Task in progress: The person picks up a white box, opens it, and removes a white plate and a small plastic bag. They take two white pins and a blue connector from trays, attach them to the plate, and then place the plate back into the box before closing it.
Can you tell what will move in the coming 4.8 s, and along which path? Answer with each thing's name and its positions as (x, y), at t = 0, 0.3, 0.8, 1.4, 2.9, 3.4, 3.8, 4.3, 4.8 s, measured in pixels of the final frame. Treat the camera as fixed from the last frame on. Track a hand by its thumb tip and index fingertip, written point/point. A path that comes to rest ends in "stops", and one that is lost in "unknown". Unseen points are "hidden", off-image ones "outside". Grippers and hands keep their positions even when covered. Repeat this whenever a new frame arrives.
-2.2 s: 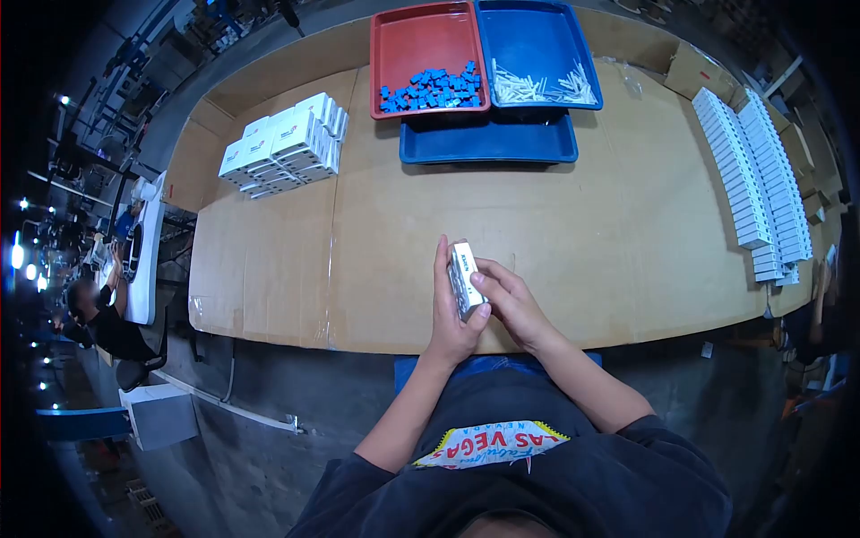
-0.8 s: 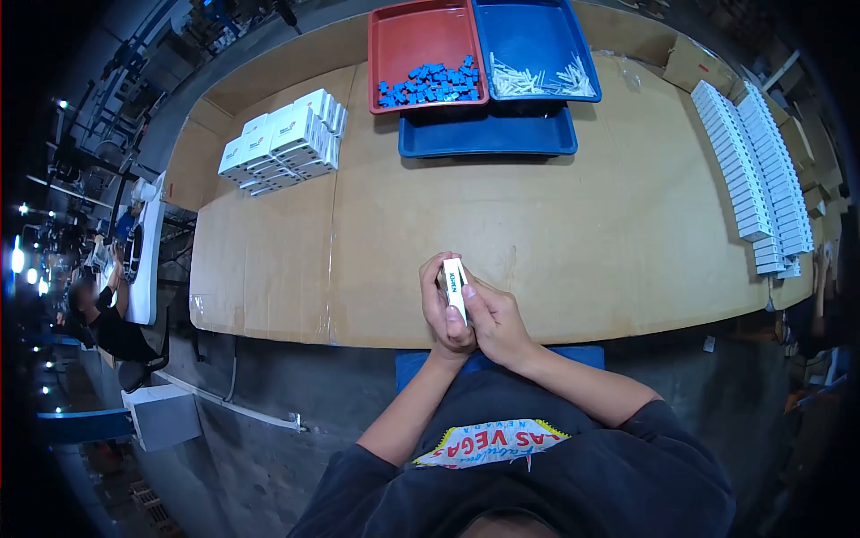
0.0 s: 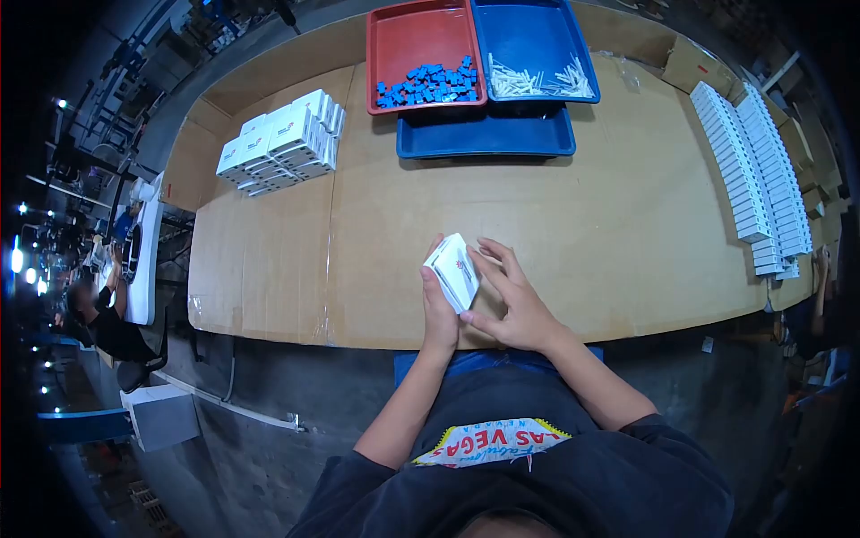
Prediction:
white plastic box lid with logo: (456, 272) (487, 283) (488, 283) (447, 266) (450, 253) (461, 259) (448, 247) (445, 248) (468, 268)
white plastic base plate: (445, 276) (472, 286) (473, 284) (433, 269) (439, 257) (459, 262) (454, 250) (453, 253) (466, 271)
left hand: (421, 265)/(453, 242) (450, 264)/(486, 258) (456, 264)/(491, 260) (422, 262)/(445, 249) (441, 255)/(443, 236) (451, 257)/(433, 222) (438, 247)/(436, 218) (432, 258)/(430, 217) (463, 286)/(460, 226)
right hand: (466, 309)/(470, 252) (472, 320)/(475, 255) (477, 324)/(481, 252) (472, 297)/(455, 255) (470, 275)/(456, 244) (465, 273)/(467, 240) (457, 284)/(459, 247) (458, 285)/(457, 245) (487, 254)/(455, 265)

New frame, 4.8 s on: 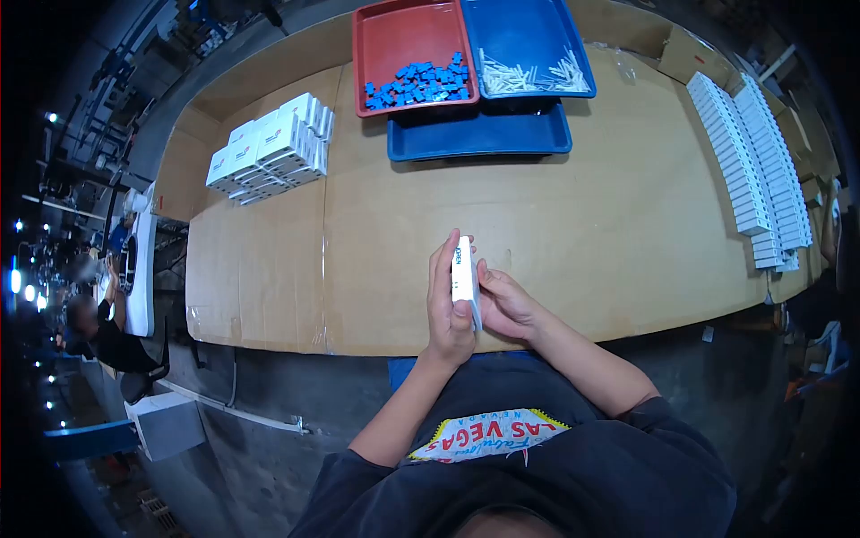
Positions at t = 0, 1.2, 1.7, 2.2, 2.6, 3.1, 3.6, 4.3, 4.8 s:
white plastic box lid with logo: (465, 277) (446, 289) (447, 272) (472, 290) (479, 271) (451, 269) (454, 270) (448, 272) (448, 276)
white plastic base plate: (462, 280) (451, 289) (436, 274) (457, 293) (467, 274) (436, 271) (443, 271) (440, 275) (440, 278)
left hand: (459, 301)/(455, 235) (447, 311)/(435, 256) (450, 305)/(424, 243) (432, 263)/(478, 259) (436, 269)/(475, 261) (424, 265)/(439, 244) (444, 266)/(442, 250) (440, 269)/(450, 260) (437, 271)/(451, 266)
right hand: (484, 260)/(452, 272) (453, 294)/(443, 262) (467, 277)/(457, 250) (462, 331)/(461, 261) (474, 310)/(473, 244) (473, 304)/(461, 255) (473, 299)/(463, 260) (468, 300)/(458, 264) (467, 303)/(455, 268)

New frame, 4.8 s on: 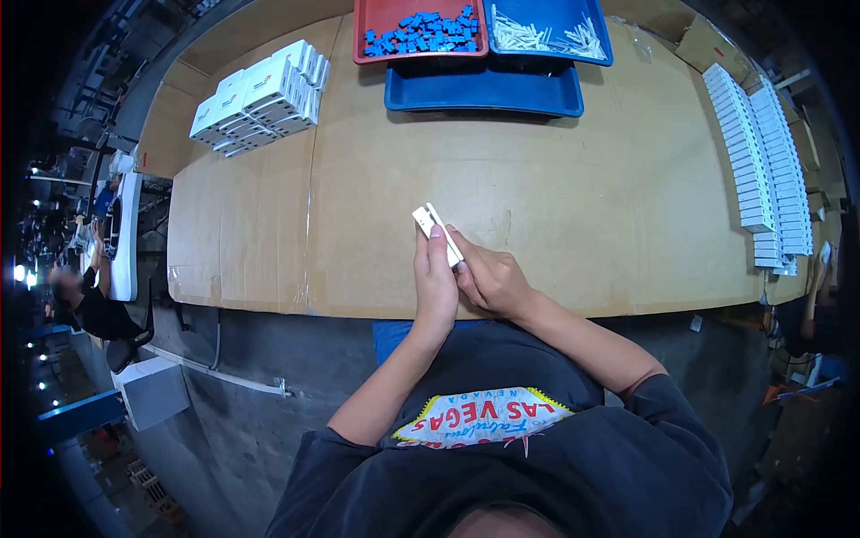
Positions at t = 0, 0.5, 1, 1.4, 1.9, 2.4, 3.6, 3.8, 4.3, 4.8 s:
white plastic box lid with logo: (443, 234) (435, 229) (460, 226) (446, 213) (446, 221) (460, 242) (446, 245) (443, 250) (446, 235) (481, 248)
white plastic base plate: (434, 235) (424, 231) (456, 229) (450, 218) (456, 228) (456, 244) (451, 246) (454, 250) (432, 235) (465, 249)
left hand: (432, 228)/(447, 224) (426, 228)/(428, 207) (466, 253)/(424, 182) (433, 224)/(431, 182) (436, 235)/(429, 186) (450, 277)/(448, 199) (444, 270)/(438, 208) (439, 275)/(436, 212) (412, 235)/(423, 197) (449, 229)/(486, 222)
right hand: (462, 264)/(452, 225) (459, 258)/(445, 221) (466, 233)/(457, 210) (453, 256)/(459, 207) (458, 259)/(461, 211) (477, 224)/(451, 228) (453, 254)/(446, 218) (455, 255)/(447, 220) (456, 272)/(463, 211) (467, 290)/(473, 213)

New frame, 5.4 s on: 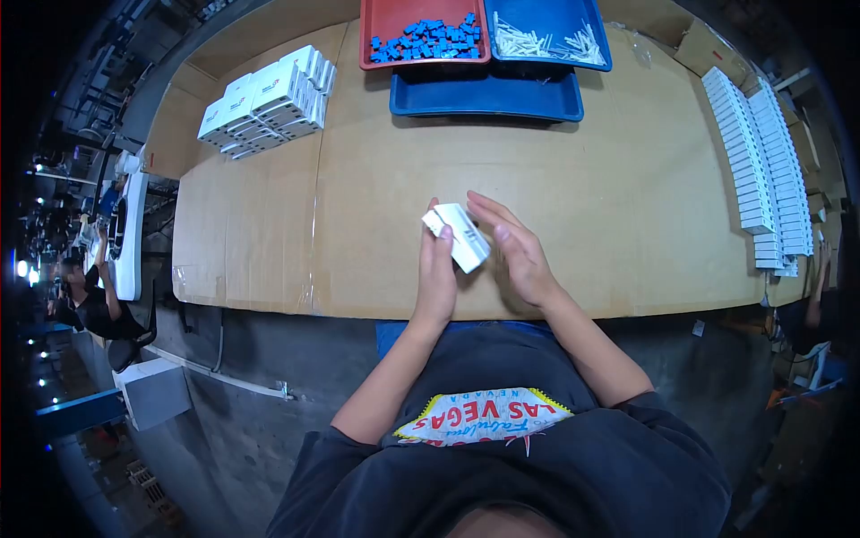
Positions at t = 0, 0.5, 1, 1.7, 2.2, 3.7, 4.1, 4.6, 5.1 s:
left hand: (444, 226)/(440, 202) (443, 225)/(449, 214) (440, 229)/(458, 225) (462, 248)/(421, 191) (441, 226)/(440, 192) (440, 274)/(449, 199) (475, 265)/(440, 195) (455, 258)/(448, 205) (472, 257)/(442, 192)
right hand: (496, 229)/(470, 206) (472, 260)/(462, 223) (473, 263)/(464, 228) (483, 238)/(468, 216) (467, 251)/(473, 209) (488, 226)/(456, 232) (483, 223)/(464, 221) (461, 245)/(457, 217) (470, 233)/(459, 216)

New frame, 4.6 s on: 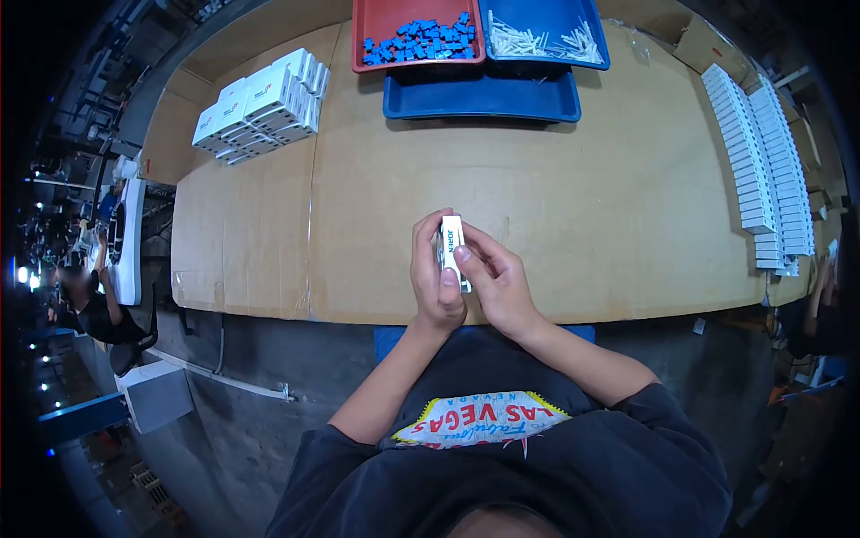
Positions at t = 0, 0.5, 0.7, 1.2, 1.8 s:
white plastic box lid with logo: (454, 247) (447, 234) (448, 242) (488, 249) (527, 263)
white plastic base plate: (446, 252) (456, 235) (437, 245) (464, 265) (450, 245)
left hand: (448, 268)/(441, 212) (465, 266)/(436, 198) (409, 229)/(438, 205) (431, 233)/(477, 232) (428, 276)/(437, 252)
right hand: (455, 253)/(452, 224) (464, 240)/(454, 222) (452, 286)/(461, 212) (473, 293)/(480, 213) (515, 297)/(527, 274)

